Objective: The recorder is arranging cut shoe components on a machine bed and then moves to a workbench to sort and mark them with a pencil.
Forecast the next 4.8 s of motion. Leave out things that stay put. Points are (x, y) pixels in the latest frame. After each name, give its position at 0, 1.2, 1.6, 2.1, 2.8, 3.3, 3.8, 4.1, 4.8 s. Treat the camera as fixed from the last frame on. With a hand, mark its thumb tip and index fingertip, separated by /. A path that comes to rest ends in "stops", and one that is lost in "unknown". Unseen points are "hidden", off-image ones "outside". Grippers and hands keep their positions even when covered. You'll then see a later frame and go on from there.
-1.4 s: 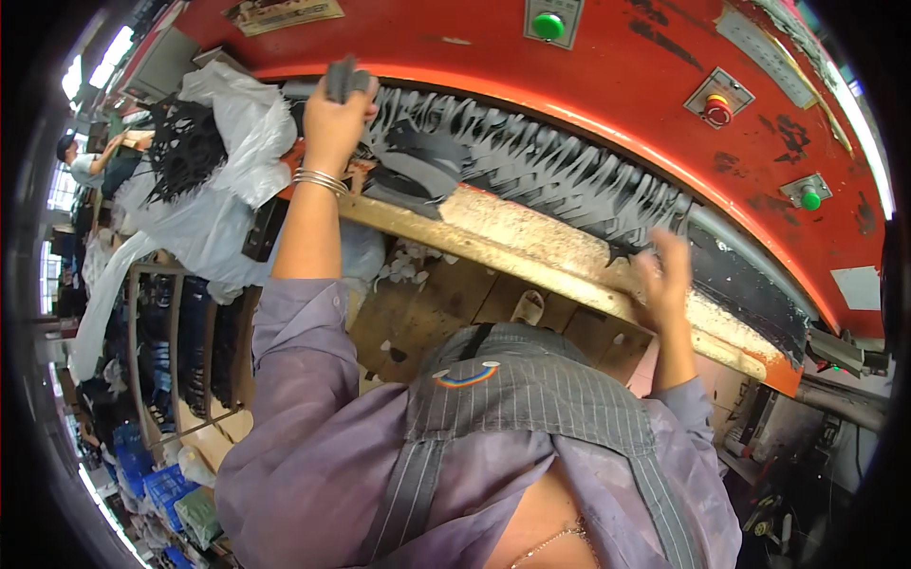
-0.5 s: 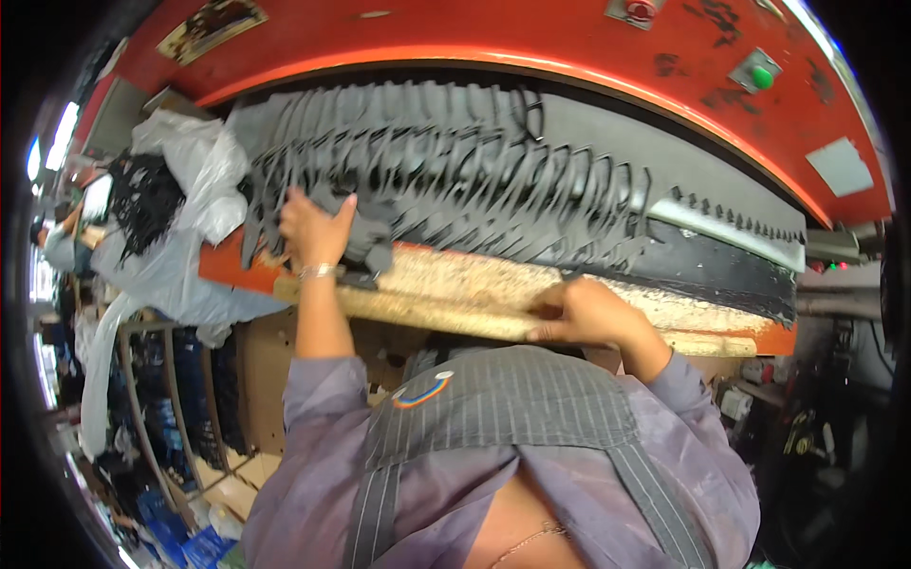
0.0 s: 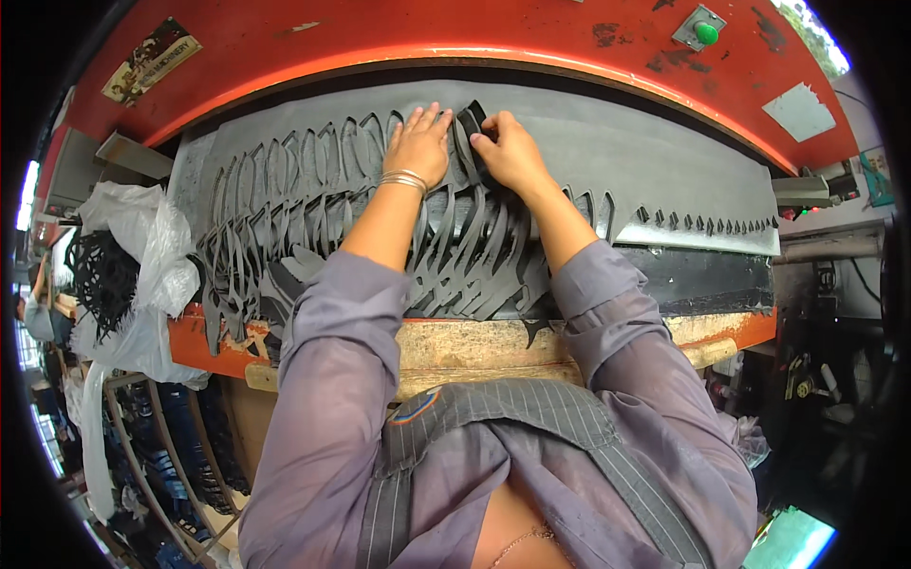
black metal cutting die: (474, 135) (506, 59) (481, 70) (480, 70) (482, 72) hidden hidden hidden (495, 125)
sliding press bed with wooden handle: (484, 356) (484, 356) (484, 356) (484, 356) (484, 356) (484, 356) (501, 277) (502, 279) (511, 335)
bunch of gray cut shoe pieces: hidden (443, 90) (462, 113) (476, 118) (472, 118) (312, 20) (490, 282) (495, 283) (489, 195)
left hand: (444, 134)/(447, 115) (458, 101)/(436, 94) (458, 130)/(455, 101) (461, 135)/(472, 98) (454, 137)/(470, 99) outside (480, 279)/(480, 272) (491, 291)/(484, 287) (474, 203)/(486, 170)
right hand: (476, 137)/(491, 122) (525, 69)/(519, 71) (504, 99)/(486, 80) (497, 125)/(499, 98) (492, 126)/(497, 102) (766, 32)/(791, 42) (531, 297)/(531, 257) (528, 315)/(527, 285) (491, 130)/(505, 115)

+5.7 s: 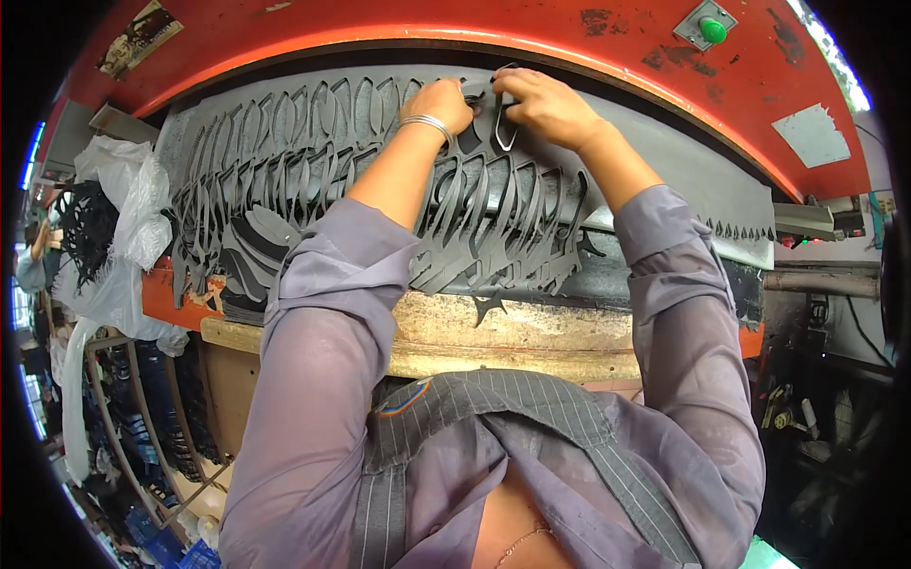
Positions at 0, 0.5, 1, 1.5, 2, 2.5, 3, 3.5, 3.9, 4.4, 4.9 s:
black metal cutting die: (505, 114) (505, 118) (495, 116) (491, 118) (492, 114) (496, 126) hidden hidden hidden (474, 80) (506, 131)
sliding press bed with wooden handle: (470, 339) (470, 339) (470, 339) (470, 339) (470, 339) (470, 339) (470, 339) (408, 329) (414, 318) (459, 306) (459, 306)
bunch of gray cut shoe pieces: (467, 114) (468, 102) (375, 107) (375, 184) (398, 182) (310, 141) (190, 162) (200, 270) (252, 233) (260, 223) (260, 223)
left hand: (479, 109)/(456, 93) (468, 111)/(458, 91) (407, 103)/(399, 96) (375, 172)/(387, 147) (410, 173)/(416, 152) (311, 97)/(314, 98) (227, 125)/(212, 129) (179, 226)/(171, 226) (268, 238)/(253, 204) (467, 143)/(470, 114) (478, 112)/(482, 113)
right hand: (525, 114)/(511, 107) (500, 167)/(505, 101) (498, 162)/(498, 100) (500, 166)/(499, 104) (501, 165)/(497, 102) (702, 94)/(737, 82) (763, 189)/(790, 186) (496, 355)/(501, 329) (497, 363)/(499, 333) (475, 97)/(498, 76) (507, 152)/(506, 128)

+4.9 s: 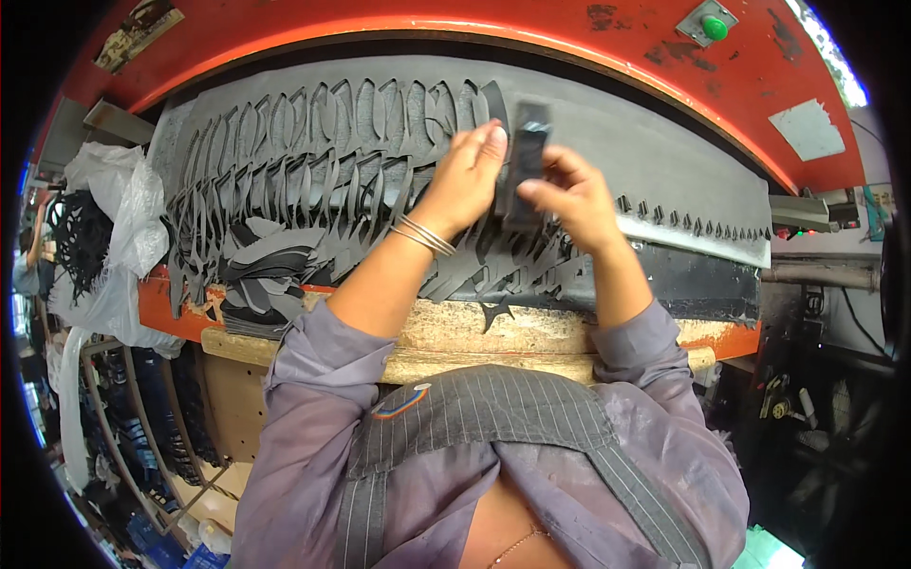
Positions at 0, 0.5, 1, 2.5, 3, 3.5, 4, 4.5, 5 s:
black metal cutting die: (527, 164) (537, 110) (530, 121) (530, 143) (530, 143) (530, 143) (530, 143) (605, 160) (583, 243)
sliding press bed with wooden handle: (470, 339) (470, 339) (470, 339) (470, 339) (470, 339) (474, 310) (497, 371) stops
bunch of gray cut shoe pieces: (495, 164) (495, 103) (498, 110) (397, 140) outside (469, 333) (532, 275) (528, 199) (598, 240)
left hand: (497, 141)/(499, 140) (508, 111)/(480, 93) (482, 121)/(481, 104) (411, 110)/(417, 92) outside (450, 338)/(454, 331) (513, 276)/(526, 262) (520, 207)/(532, 186) (637, 260)/(601, 246)
right hand: (525, 184)/(524, 158) (559, 109)/(550, 106) (531, 172)/(526, 111) (551, 156)/(562, 108) (838, 148)/(856, 159) (488, 353)/(494, 330) (557, 256)/(561, 238) (618, 181)/(615, 166) (589, 298)/(597, 273)

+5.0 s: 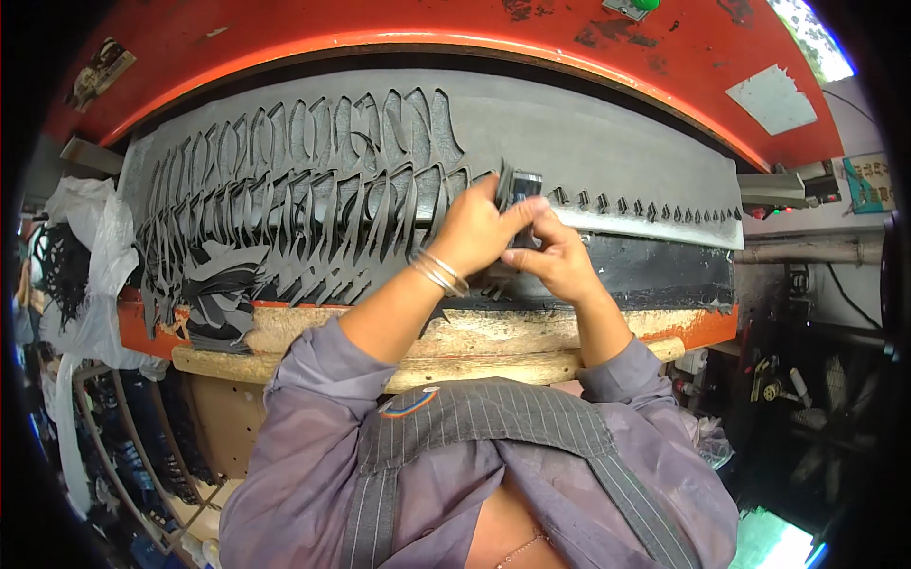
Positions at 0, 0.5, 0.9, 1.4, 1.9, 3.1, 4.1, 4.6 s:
black metal cutting die: (524, 211) (472, 124) (469, 121) (489, 129) (483, 130) hidden (463, 118) (507, 110)
sliding press bed with wooden handle: (441, 344) (441, 344) (441, 344) (441, 344) (441, 344) (401, 330) (431, 338) (431, 338)
bunch of gray cut shoe pieces: (501, 192) (371, 213) (417, 95) (441, 129) (442, 130) (311, 328) (370, 228) (452, 170)
left hand: (545, 205)/(511, 200) (367, 167)/(358, 163) (437, 108)/(426, 106) (454, 134)/(437, 120) (448, 138)/(444, 107) (313, 298)/(321, 302) (388, 197)/(384, 216) (458, 185)/(450, 162)
right hand: (504, 258)/(510, 229) (515, 131)/(503, 127) (497, 132)/(480, 123) (479, 183)/(487, 148) (481, 183)/(483, 156) (478, 365)/(487, 330) (466, 173)/(484, 147) (500, 118)/(502, 104)

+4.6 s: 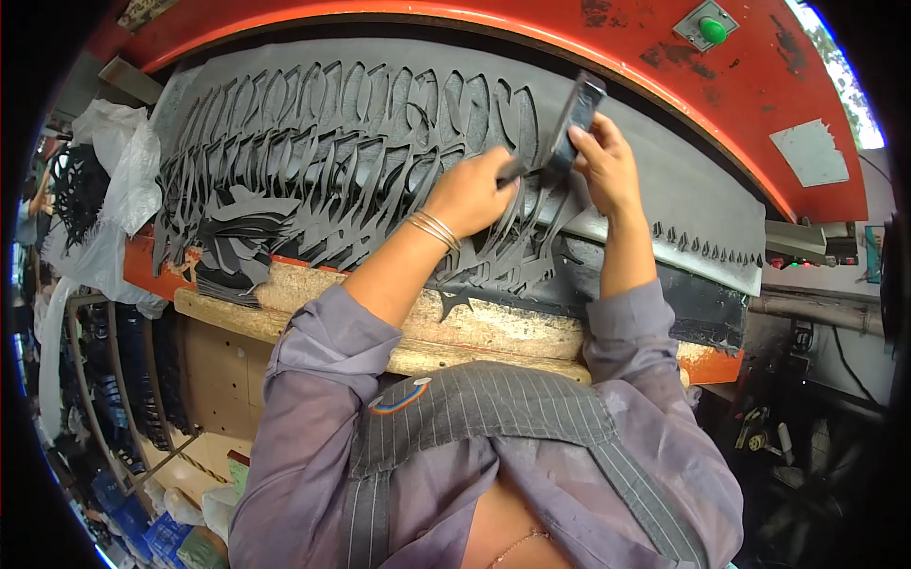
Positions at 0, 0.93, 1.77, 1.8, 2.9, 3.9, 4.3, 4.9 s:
black metal cutting die: (575, 125) (557, 133) (557, 134) (558, 133) hidden (555, 147) (550, 136) (577, 215)
bunch of gray cut shoe pieces: (508, 171) (519, 114) (518, 128) (519, 127) (369, 261) (421, 277) (445, 264) (445, 264)
left hand: (511, 187)/(506, 163) (536, 121)/(524, 110) (524, 146)/(524, 129) (524, 144)/(523, 127) (352, 187)/(363, 194) (428, 208)/(377, 159) (523, 204)/(519, 163) (583, 189)/(551, 177)
right hand: (565, 131)/(568, 117) (572, 141)/(560, 132) (555, 197)/(558, 122) (555, 197)/(558, 123) (556, 289)/(586, 255) (513, 307)/(522, 276) (555, 137)/(565, 123) (566, 262)/(566, 233)

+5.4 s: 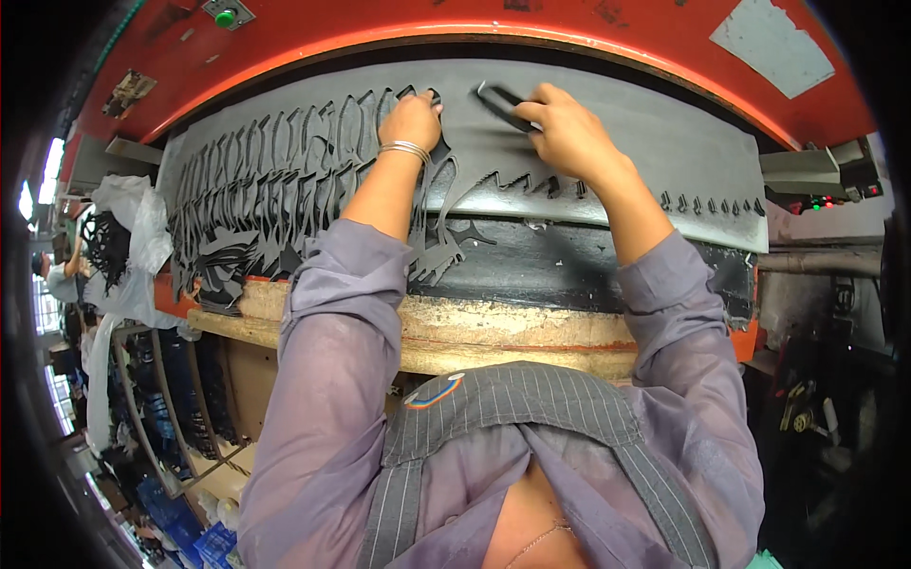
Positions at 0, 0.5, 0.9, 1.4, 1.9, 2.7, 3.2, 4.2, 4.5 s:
black metal cutting die: (505, 108) (467, 118) (473, 118) (471, 125) (475, 125) (478, 132) (478, 132) (478, 132) (464, 115)
sliding press bed with wooden handle: (441, 334) (441, 334) (441, 334) (441, 334) (441, 334) (441, 334) (441, 334) (415, 324) (420, 330)
bunch of gray cut shoe pieces: (431, 107) (432, 113) (366, 148) (411, 147) (417, 158) (294, 177) (202, 181) (415, 195) hidden
left hand: (439, 110)/(430, 99) (434, 109)/(419, 103) (353, 100)/(354, 101) (417, 94)/(407, 83) (415, 111)/(417, 97) (269, 114)/(278, 125) (155, 126)/(175, 133) (413, 199)/(410, 175) (449, 181)/(454, 154)
right hand: (537, 126)/(525, 111) (491, 140)/(475, 120) (479, 172)/(471, 108) (474, 178)/(465, 116) (476, 175)/(467, 116) (485, 151)/(509, 76) (596, 80)/(631, 84) (460, 369)/(475, 346) (456, 144)/(478, 120)

